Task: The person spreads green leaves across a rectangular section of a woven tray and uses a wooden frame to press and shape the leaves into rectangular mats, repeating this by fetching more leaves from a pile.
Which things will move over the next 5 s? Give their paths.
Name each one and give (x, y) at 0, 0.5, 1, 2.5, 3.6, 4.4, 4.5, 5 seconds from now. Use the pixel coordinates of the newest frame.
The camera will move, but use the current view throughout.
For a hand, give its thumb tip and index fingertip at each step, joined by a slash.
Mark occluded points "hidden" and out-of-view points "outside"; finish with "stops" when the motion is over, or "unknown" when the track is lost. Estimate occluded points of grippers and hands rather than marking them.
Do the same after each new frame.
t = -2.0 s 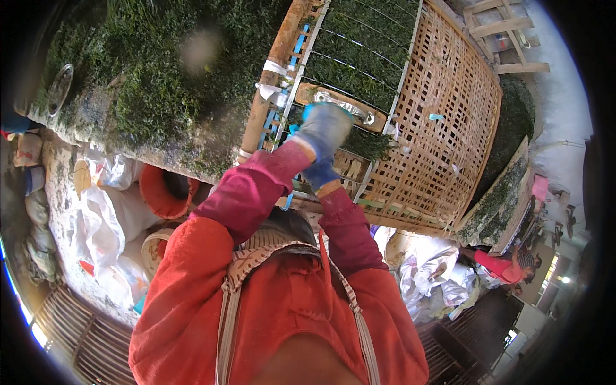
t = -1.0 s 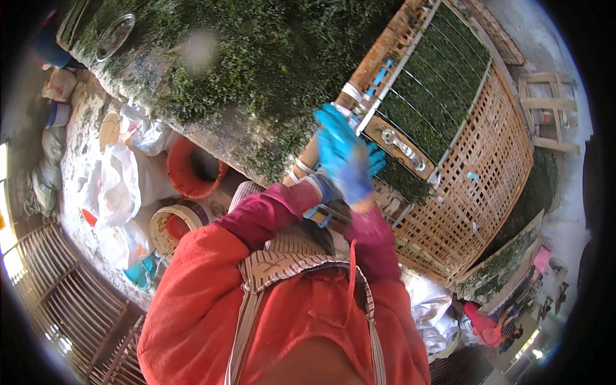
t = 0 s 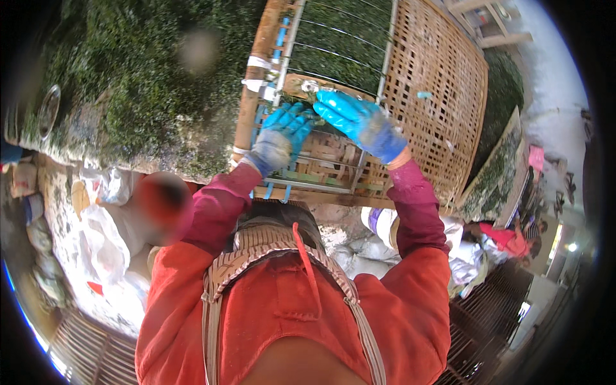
wooden press block with metal handle: (325, 90) (325, 90) (325, 90) (325, 90) (318, 124) stops
left hand: (299, 139)/(315, 121) (318, 140)/(327, 120) (346, 156)/(356, 133) (292, 142)/(298, 118) (318, 125)/(323, 105) (323, 108)/(330, 106) stops
right hand: (344, 118)/(318, 107) (351, 138)/(353, 122) (362, 134)/(371, 108) (311, 143)/(312, 123) (338, 97)/(341, 81) (320, 84)/(326, 79) (321, 81)/(327, 78) (323, 78)/(328, 82)

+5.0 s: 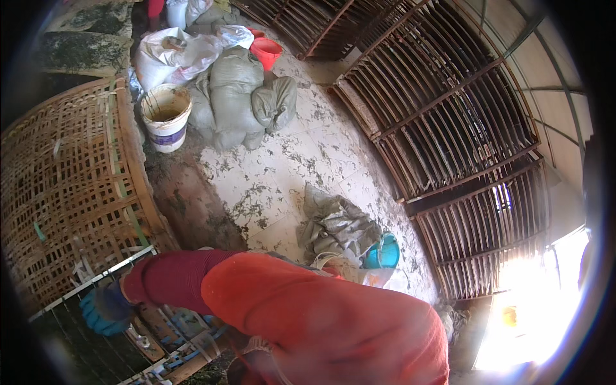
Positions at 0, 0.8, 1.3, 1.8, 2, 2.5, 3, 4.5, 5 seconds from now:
bunch of green leaves: hidden hidden hidden hidden outside hidden hidden (150, 303) (151, 305)
left hand: (119, 304)/(113, 296) outside unknown
right hand: (108, 336)/(106, 327) (95, 313)/(88, 314) (124, 372)/(95, 374) unknown

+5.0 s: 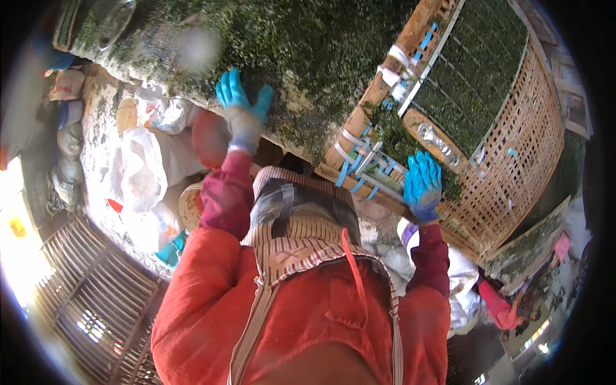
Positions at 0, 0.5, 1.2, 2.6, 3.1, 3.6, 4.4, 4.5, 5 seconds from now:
bunch of green leaves: (402, 142) (401, 142) (420, 161) (425, 163) (407, 154) (415, 154) stops
left hand: (271, 89)/(242, 68) (219, 65)/(220, 56) (371, 132)/(386, 116) (428, 205)/(437, 201) (379, 157)/(395, 141) (387, 164)/(397, 151) (385, 157)/(402, 144) (386, 157)/(402, 145) (410, 193)/(423, 169)
right hand: (409, 172)/(410, 155) (409, 169)/(410, 153) (426, 186)/(432, 173) (383, 170)/(387, 155) (402, 169)/(406, 153) (291, 68)/(292, 44) (450, 171)/(448, 152) (437, 180)/(434, 164) (446, 190)/(460, 173)

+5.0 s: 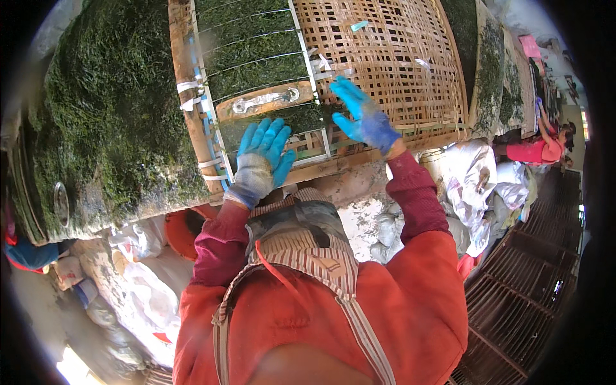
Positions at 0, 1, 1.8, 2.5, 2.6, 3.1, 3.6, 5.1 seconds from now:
wooden press block with metal handle: (265, 100) (265, 100) (265, 100) (265, 100) (265, 100) (265, 100) (261, 132) (261, 132)
left hand: (295, 155)/(288, 128) (227, 144)/(210, 135) (272, 155)/(264, 129) (239, 160)/(233, 139) (225, 154)/(219, 134) (242, 110)/(239, 99) (263, 130)/(261, 113) (93, 56)/(96, 47)
right hand: (334, 120)/(330, 95) (316, 135)/(309, 125) (286, 140)/(278, 124) (277, 115)/(277, 84) (303, 111)/(303, 89) (342, 112)/(339, 102) (274, 98)/(271, 80) (238, 89)/(245, 54)

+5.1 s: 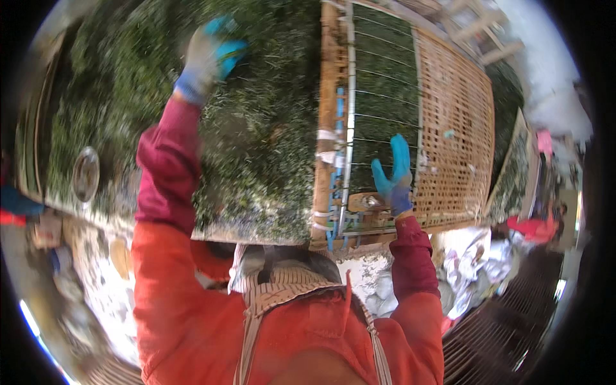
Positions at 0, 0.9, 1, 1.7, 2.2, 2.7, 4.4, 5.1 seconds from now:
bunch of green leaves: hidden outside (247, 2) (221, 47) (209, 149) (403, 269) (363, 230) (416, 243)
left hand: (225, 36)/(231, 27) (243, 118)/(232, 93) (233, 112)/(226, 96) (226, 46)/(224, 24) (257, 201)/(279, 176) (351, 232)/(357, 223) (213, 218)/(181, 224) (270, 227)/(273, 217)

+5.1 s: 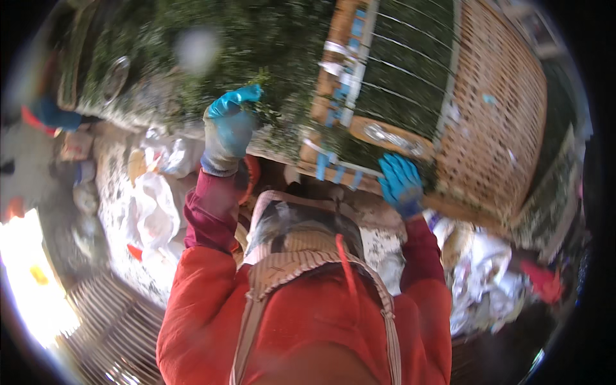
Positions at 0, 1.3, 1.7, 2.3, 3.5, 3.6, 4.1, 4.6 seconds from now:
left hand: (255, 118)/(260, 106) (318, 150)/(336, 111) (386, 162)/(383, 166) (361, 171)/(369, 151) (363, 173)/(369, 154) (362, 171)/(367, 153) (394, 185)/(399, 167) (407, 192)/(412, 172)
right hand: (385, 178)/(385, 161) (349, 171)/(353, 152) (346, 173)/(347, 163) (374, 178)/(373, 164) (401, 173)/(393, 159) (421, 183)/(419, 168) (400, 184)/(401, 171) (424, 175)/(429, 155)

